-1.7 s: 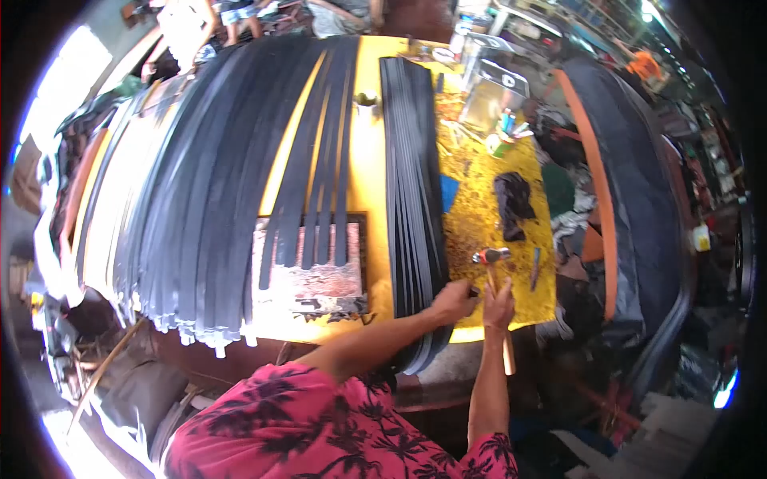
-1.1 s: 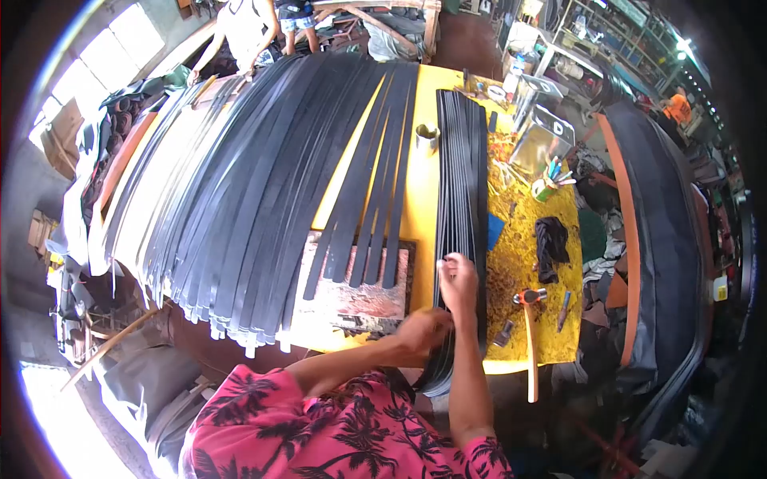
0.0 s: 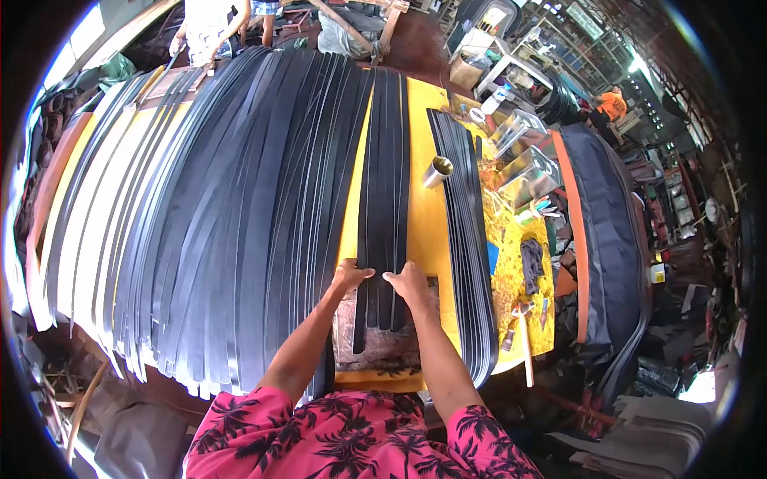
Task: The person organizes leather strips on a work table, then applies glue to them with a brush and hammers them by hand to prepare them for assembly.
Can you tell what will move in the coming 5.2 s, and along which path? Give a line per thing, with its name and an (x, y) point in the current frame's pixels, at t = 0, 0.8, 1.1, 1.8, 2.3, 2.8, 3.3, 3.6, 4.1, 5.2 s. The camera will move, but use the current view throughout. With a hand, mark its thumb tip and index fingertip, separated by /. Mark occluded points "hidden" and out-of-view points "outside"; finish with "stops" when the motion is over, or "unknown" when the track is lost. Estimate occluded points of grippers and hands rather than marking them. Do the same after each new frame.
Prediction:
bunch of black leather strips: (385, 198) (387, 195) (387, 198) (394, 198) (442, 256) (323, 325) (287, 214) (295, 240) (302, 249) hidden
left hand: (373, 271)/(367, 263) (376, 256)/(379, 262) (373, 243)/(381, 253) (383, 200)/(411, 203) (408, 121)/(454, 129) (365, 91)/(390, 119) (305, 97)/(300, 107) (322, 216)/(322, 193) (319, 243)/(314, 217) (324, 350)/(309, 325)
right hand: (389, 273)/(408, 268) (386, 262)/(388, 259) (385, 267)/(397, 268) (395, 309)/(417, 287) (422, 447)/(442, 434) (375, 477)/(383, 465) (313, 444)/(319, 433) (300, 442)/(304, 434) (285, 350)/(288, 348) (486, 364)/(492, 360)

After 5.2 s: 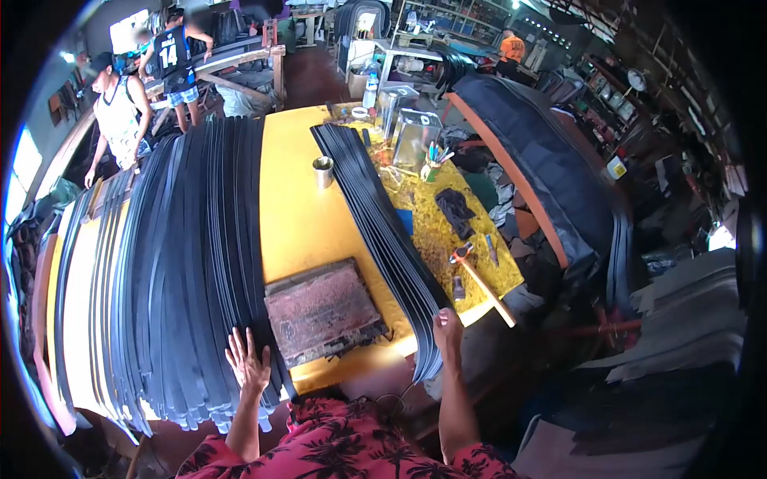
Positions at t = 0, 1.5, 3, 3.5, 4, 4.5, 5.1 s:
bunch of black leather strips: hidden (395, 219) (451, 252) (444, 256) (342, 181) (298, 216) (289, 210)
left hand: (265, 349)/(245, 330) (274, 340)/(253, 335) (422, 233)/(448, 238) (407, 160)/(426, 164) (325, 48)/(341, 55) (287, 227)/(275, 222) (296, 248)/(307, 253)
right hand: (434, 317)/(441, 311) (429, 286)/(437, 265) (493, 357)/(491, 346) (485, 455)/(478, 450) (419, 434)/(415, 426) (325, 329)/(327, 328) (298, 277)/(299, 270)

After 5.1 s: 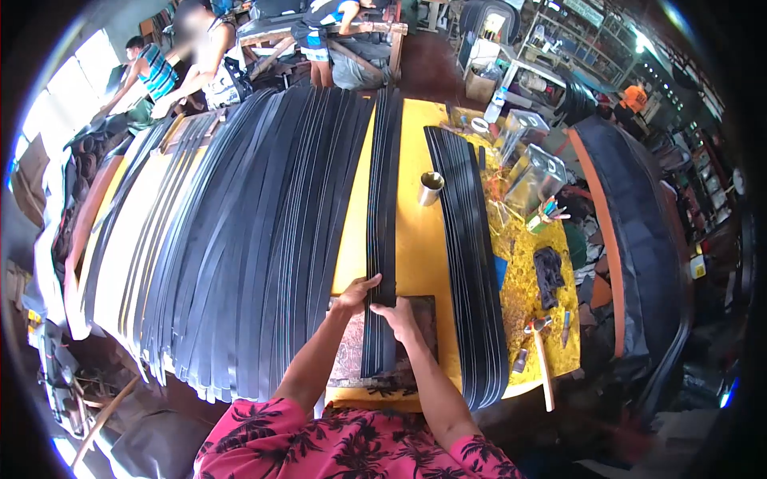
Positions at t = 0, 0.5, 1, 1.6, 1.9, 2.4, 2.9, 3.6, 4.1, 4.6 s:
left hand: (378, 272)/(388, 279) (372, 265)/(378, 270) (364, 260)/(371, 266) (357, 256)/(359, 266) (362, 257)/(359, 266) (372, 358)/(373, 323) (370, 358)/(371, 327) (395, 357)/(400, 336) (397, 354)/(403, 335) (409, 380)/(408, 357)
right hand: (371, 306)/(375, 296) (378, 290)/(386, 279) (386, 286)/(389, 279) (399, 283)/(402, 281) (404, 282)/(408, 283) (409, 304)/(427, 288) (439, 367)/(457, 358) (444, 370)/(454, 358) (423, 354)/(433, 341) (514, 354)/(525, 348)

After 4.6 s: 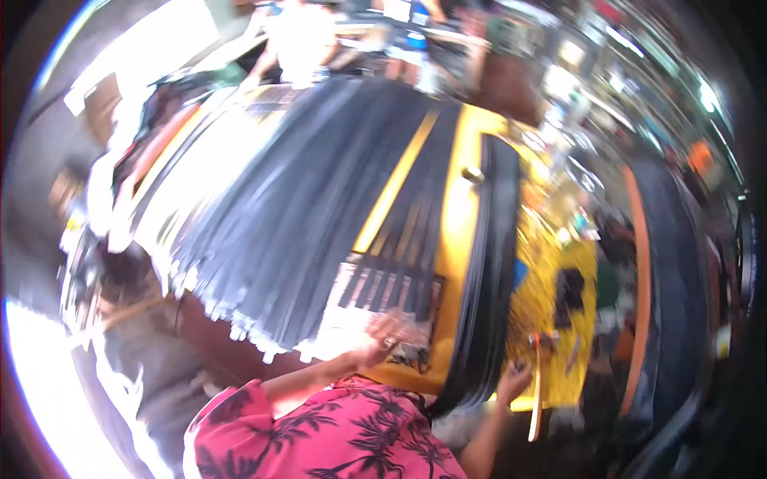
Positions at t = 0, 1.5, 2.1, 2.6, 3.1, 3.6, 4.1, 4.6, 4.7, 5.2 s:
hammer with red head and wooden handle: (538, 376) (546, 365) (410, 374) (362, 357) (363, 356) (329, 329) (341, 353) (381, 371) (382, 372) (371, 350)
metal end punch: (518, 366) (351, 337) (341, 291) (342, 293) (342, 294) (334, 302) (335, 305) (359, 294) stops
left hand: (396, 348)/(400, 324) (340, 329)/(349, 325) (344, 294)/(347, 293) (343, 302)/(346, 299) (343, 304)/(346, 300) (331, 308)/(337, 301) (329, 318)/(338, 304) (360, 303)/(363, 300) stops
right hand: (510, 363)/(524, 361) (542, 379)/(553, 373) (399, 368)/(404, 382) (350, 352)/(362, 367) (350, 353)/(363, 367) (310, 335)/(327, 339) (327, 351)/(340, 359) (369, 368)/(382, 379) (369, 369)/(382, 381) (358, 348)/(370, 360)

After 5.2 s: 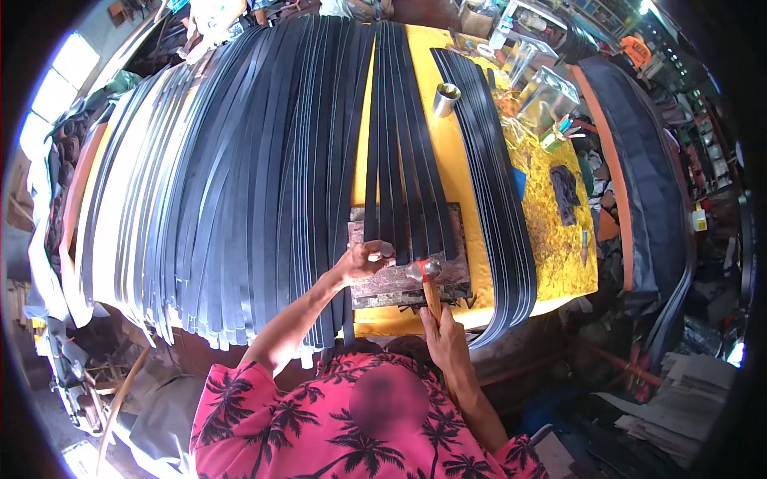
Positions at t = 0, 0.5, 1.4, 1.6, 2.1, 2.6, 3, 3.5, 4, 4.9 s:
hammer with red head and wooden handle: (435, 307) (491, 350) (458, 315) (450, 317) (445, 322) (446, 321) (449, 322) (614, 361) (448, 305) (565, 343)
metal end punch: (387, 253) (386, 262) (411, 271) (420, 301) (400, 248) (401, 250) (402, 252) (402, 256) (402, 248) (402, 260)
left hand: (393, 263)/(392, 254) (391, 269)/(392, 257) (421, 281)/(419, 277) (428, 312)/(432, 308) (406, 257)/(405, 251) (408, 259)/(406, 251) (406, 261)/(406, 253) (406, 269)/(406, 255) (408, 258)/(404, 250) (407, 273)/(405, 257)
right hand: (425, 311)/(436, 317) (431, 339)/(444, 317) (436, 326)/(456, 323) (422, 335)/(449, 320) (425, 334)/(448, 331) (428, 332)/(450, 329) (433, 331)/(451, 330) (583, 371)/(582, 328) (443, 307)/(450, 311) (469, 335)/(488, 306)

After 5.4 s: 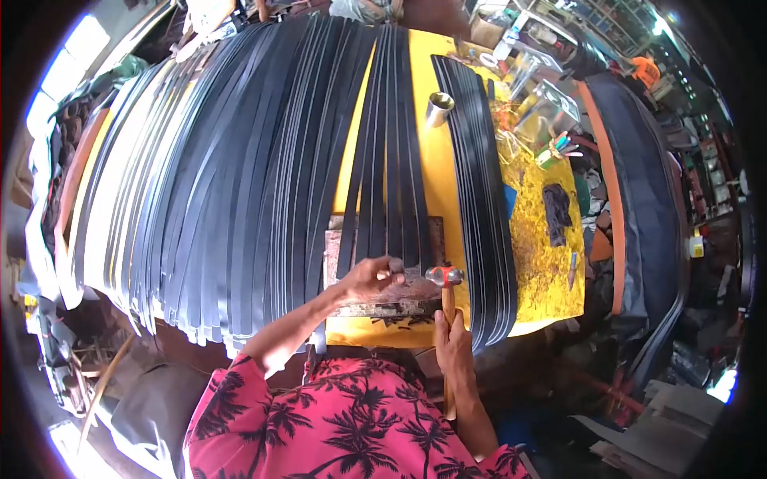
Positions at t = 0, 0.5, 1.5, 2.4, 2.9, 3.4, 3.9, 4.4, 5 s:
hammer with red head and wooden handle: (449, 317) (446, 319) (443, 304) (463, 329) (463, 311) (433, 303) (487, 325) (481, 330) (476, 316)
metal end punch: (394, 268) (394, 258) (395, 271) (411, 250) (412, 252) (410, 269) (430, 256) (429, 257) (431, 263)
left hand: (402, 281)/(401, 273) (401, 268)/(400, 260) (392, 280)/(399, 265) (418, 259)/(413, 254) (417, 263)/(417, 252) (405, 277)/(415, 260) (437, 265)/(432, 260) (435, 266)/(432, 260) (434, 272)/(434, 261)
right hand: (439, 314)/(448, 318) (439, 322)/(447, 330) (421, 337)/(436, 324) (457, 331)/(461, 334) (456, 317)/(462, 321) (427, 314)/(436, 313) (482, 325)/(482, 331) (476, 331)/(477, 338) (471, 315)/(474, 320)

